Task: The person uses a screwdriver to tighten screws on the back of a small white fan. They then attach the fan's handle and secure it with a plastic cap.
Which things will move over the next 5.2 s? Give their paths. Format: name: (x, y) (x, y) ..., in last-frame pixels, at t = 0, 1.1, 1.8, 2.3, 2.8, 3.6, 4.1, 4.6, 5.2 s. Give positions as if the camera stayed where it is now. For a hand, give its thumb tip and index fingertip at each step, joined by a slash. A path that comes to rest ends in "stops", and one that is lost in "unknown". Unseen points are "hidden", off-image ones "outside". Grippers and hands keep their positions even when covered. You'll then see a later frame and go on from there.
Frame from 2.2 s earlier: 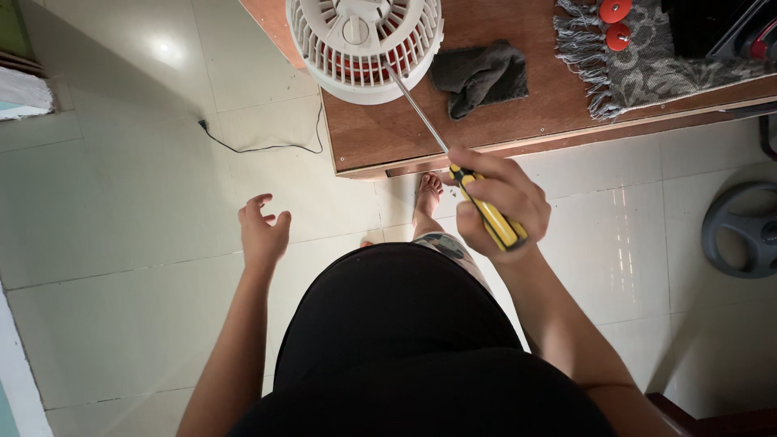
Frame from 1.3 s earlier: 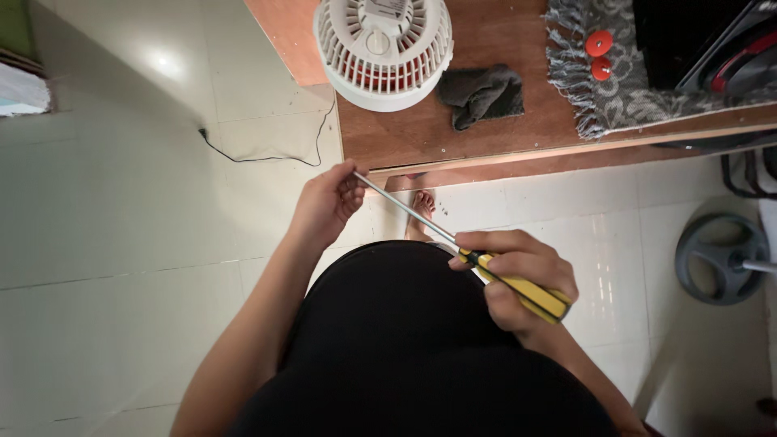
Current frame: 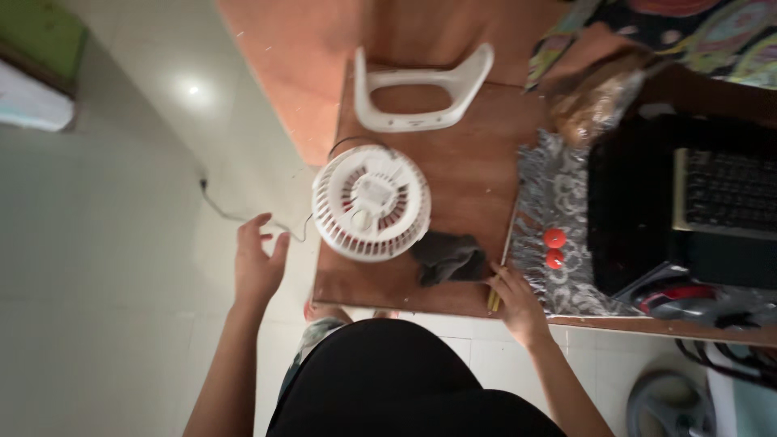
small white fan: (370, 203) (370, 203) (370, 203) (365, 201) (354, 200) (383, 207) (399, 206) (399, 192) (376, 220)
yellow and black screwdriver: (500, 274) (497, 253) stops
left hand: (287, 237)/(268, 216) (299, 157)/(294, 137) (326, 154)/(329, 150) (302, 171)/(298, 171) (291, 194)/(294, 204) (324, 166)/(337, 194) (314, 153)/(343, 160) (297, 133)/(327, 111) (346, 204)/(328, 174)
right hand: (506, 300)/(492, 278) (483, 160)/(502, 143) (437, 280)/(431, 264) (434, 267)/(432, 260) (378, 254)/(427, 202) (439, 208)/(419, 208) (433, 235)/(458, 199) (438, 239)/(462, 193) (436, 252)/(450, 225)

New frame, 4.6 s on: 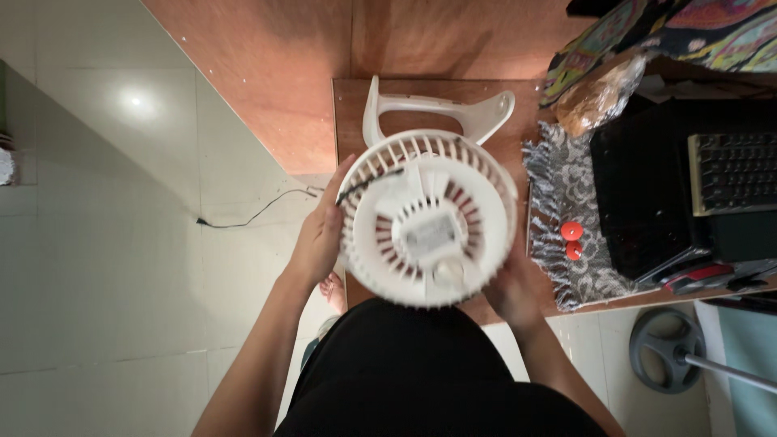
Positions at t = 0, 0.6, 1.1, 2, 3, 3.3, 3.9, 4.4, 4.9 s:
small white fan: (425, 218) (401, 243) (403, 240) (405, 233) stops
yellow and black screwdriver: (528, 231) (528, 231) (545, 278) (559, 224) (520, 223) (541, 235) (614, 260) (616, 257) (579, 230)
left hand: (335, 204)/(351, 161) (379, 248)/(347, 212) (389, 245)/(340, 203) (397, 207)/(392, 179) (398, 207)/(392, 179) (397, 207)/(392, 179) (425, 203)/(423, 193) (270, 206)/(265, 209) (271, 235)/(269, 225)
right hand: (485, 271)/(496, 215) (466, 267)/(472, 234) (546, 297)/(556, 295) (620, 235)/(627, 210) (579, 238)/(586, 211) (603, 259)/(599, 231) (712, 296)/(666, 266) (712, 289)/(651, 263) (655, 231)/(611, 229)

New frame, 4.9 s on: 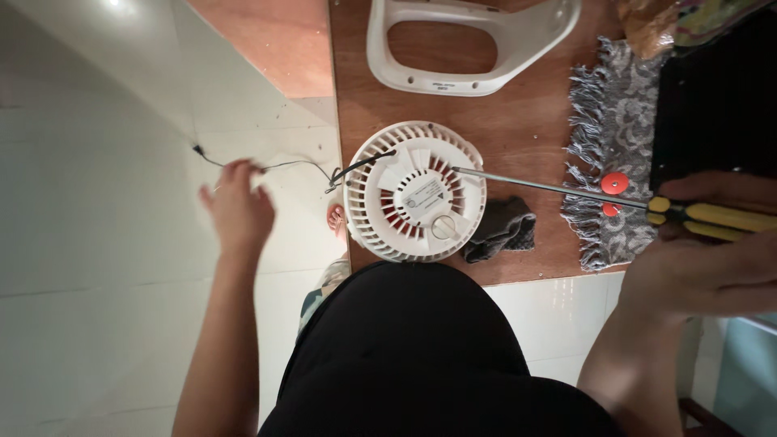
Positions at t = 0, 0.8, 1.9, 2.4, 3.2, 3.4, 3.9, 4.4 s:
small white fan: (415, 192) (415, 192) (415, 192) (415, 192) (418, 178) (418, 178) (418, 172) (407, 161)
yellow and black screwdriver: (649, 209) (499, 208) (703, 134) (570, 230) (548, 239) stops
left hand: (263, 186)/(260, 174) (370, 190)/(364, 183) (323, 189)/(322, 181) (331, 200)/(328, 188) (384, 253)/(347, 160) (385, 230)/(350, 152) (343, 160)/(368, 161) (328, 138)/(359, 148)
right hand: (773, 230)/(694, 209) (547, 229)/(596, 144) outside/(755, 134) (555, 242)/(555, 238) (499, 181)/(487, 174) (499, 161)/(472, 158) (491, 155)/(491, 170) (447, 204)/(459, 116)

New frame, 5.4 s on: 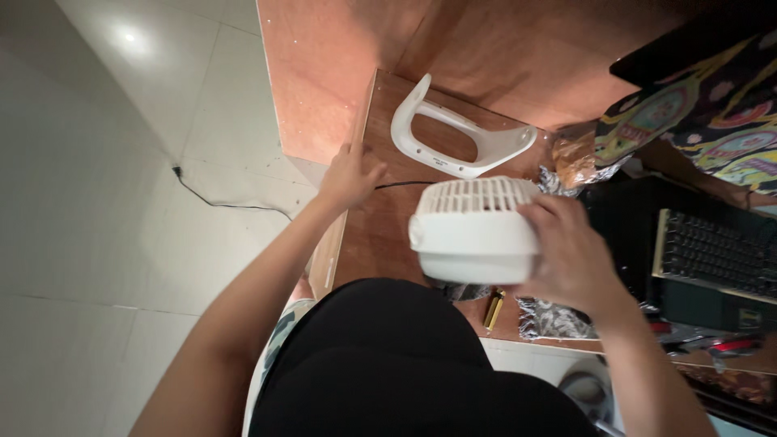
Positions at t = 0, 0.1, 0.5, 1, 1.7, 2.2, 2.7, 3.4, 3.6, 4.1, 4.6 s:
small white fan: (477, 231) (502, 233) (587, 196) (541, 115) (471, 157) (455, 167) (455, 164) (460, 153) (462, 155) (470, 169) (441, 173)
white U-shaped fan handle: (454, 137) (454, 137) (454, 137) (443, 147) (397, 194) (383, 192) (382, 189) (398, 172) (398, 172) (398, 172) (448, 192)
left hand: (384, 167)/(368, 148) (395, 157)/(381, 123) (403, 164)/(410, 156) (439, 112)/(433, 51) (394, 191)/(395, 158) (389, 189)/(389, 159) (386, 192)/(388, 158) (410, 213)/(394, 130) (439, 224)/(433, 127) (441, 211)/(439, 125) (421, 209)/(427, 126)
right hand: (505, 291)/(525, 203) (525, 298)/(551, 207) (625, 274)/(694, 188) (571, 184)/(626, 85) (513, 214)/(534, 125) (493, 223)/(502, 139) (478, 225)/(467, 141) (467, 214)/(465, 129) (467, 211)/(464, 128) (522, 167)/(534, 135) (468, 197)/(473, 158)

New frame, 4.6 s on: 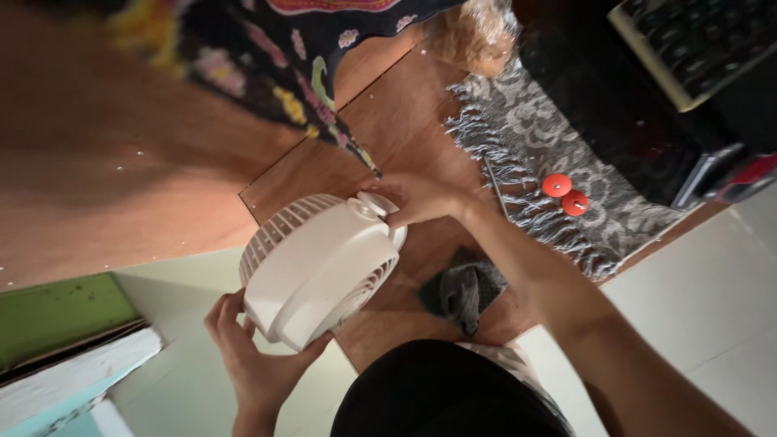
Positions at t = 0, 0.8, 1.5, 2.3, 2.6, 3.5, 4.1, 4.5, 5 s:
small white fan: (319, 271) (320, 267) (326, 267) (335, 250) (344, 248) (337, 250) (330, 256) (318, 280) (303, 282)
white U-shaped fan handle: (386, 216) (389, 223) (389, 217) (388, 219) (382, 227) (385, 219) (397, 225) (297, 321) (287, 341)
left hand: (325, 331)/(239, 291) (322, 341)/(267, 282) (331, 333)/(286, 281) (391, 278)/(341, 199) (383, 271)/(343, 205) (381, 254)/(345, 204) (412, 269)/(370, 208) (303, 336)/(260, 327) (301, 331)/(267, 304)
right hand: (385, 231)/(358, 187) (386, 228)/(351, 199) (392, 226)/(361, 198) (392, 230)/(358, 204) (395, 230)/(358, 207) (397, 224)/(357, 195) (407, 231)/(375, 198) (404, 207)/(374, 174) (328, 290)/(250, 241)

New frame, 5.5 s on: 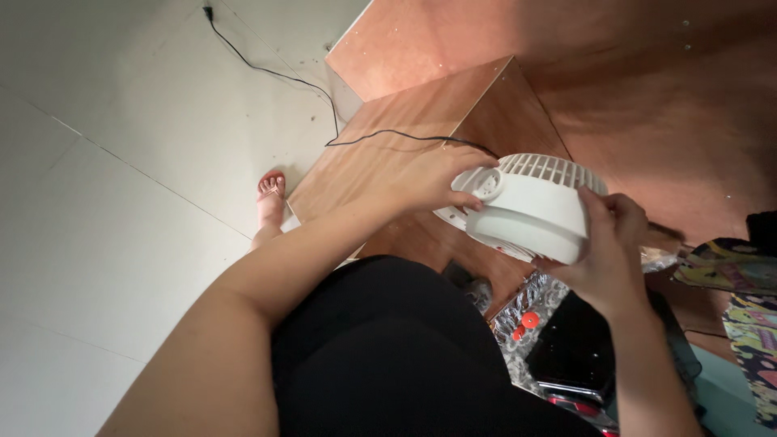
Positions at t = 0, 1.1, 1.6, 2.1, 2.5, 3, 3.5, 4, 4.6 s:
small white fan: (534, 208) (547, 210) (545, 214) (584, 205) (616, 250) (512, 293) (454, 304) (422, 289) (430, 285)
white U-shaped fan handle: (465, 198) (486, 203) (491, 208) (508, 236) (671, 305) stops
left hand: (478, 211)/(495, 162) (471, 208)/(501, 171) (470, 207)/(498, 168) (465, 208)/(489, 163) (530, 277)/(595, 171) (445, 296)/(506, 224) (392, 292)/(414, 248) (354, 289)/(364, 241) (370, 315)/(365, 224)
right hand: (539, 265)/(582, 192) (542, 275)/(578, 183) (540, 278)/(576, 186) (578, 280)/(650, 192) (582, 315)/(689, 269) (484, 352)/(581, 336) (450, 371)/(493, 365) (444, 345)/(471, 340) (421, 328)/(449, 287)

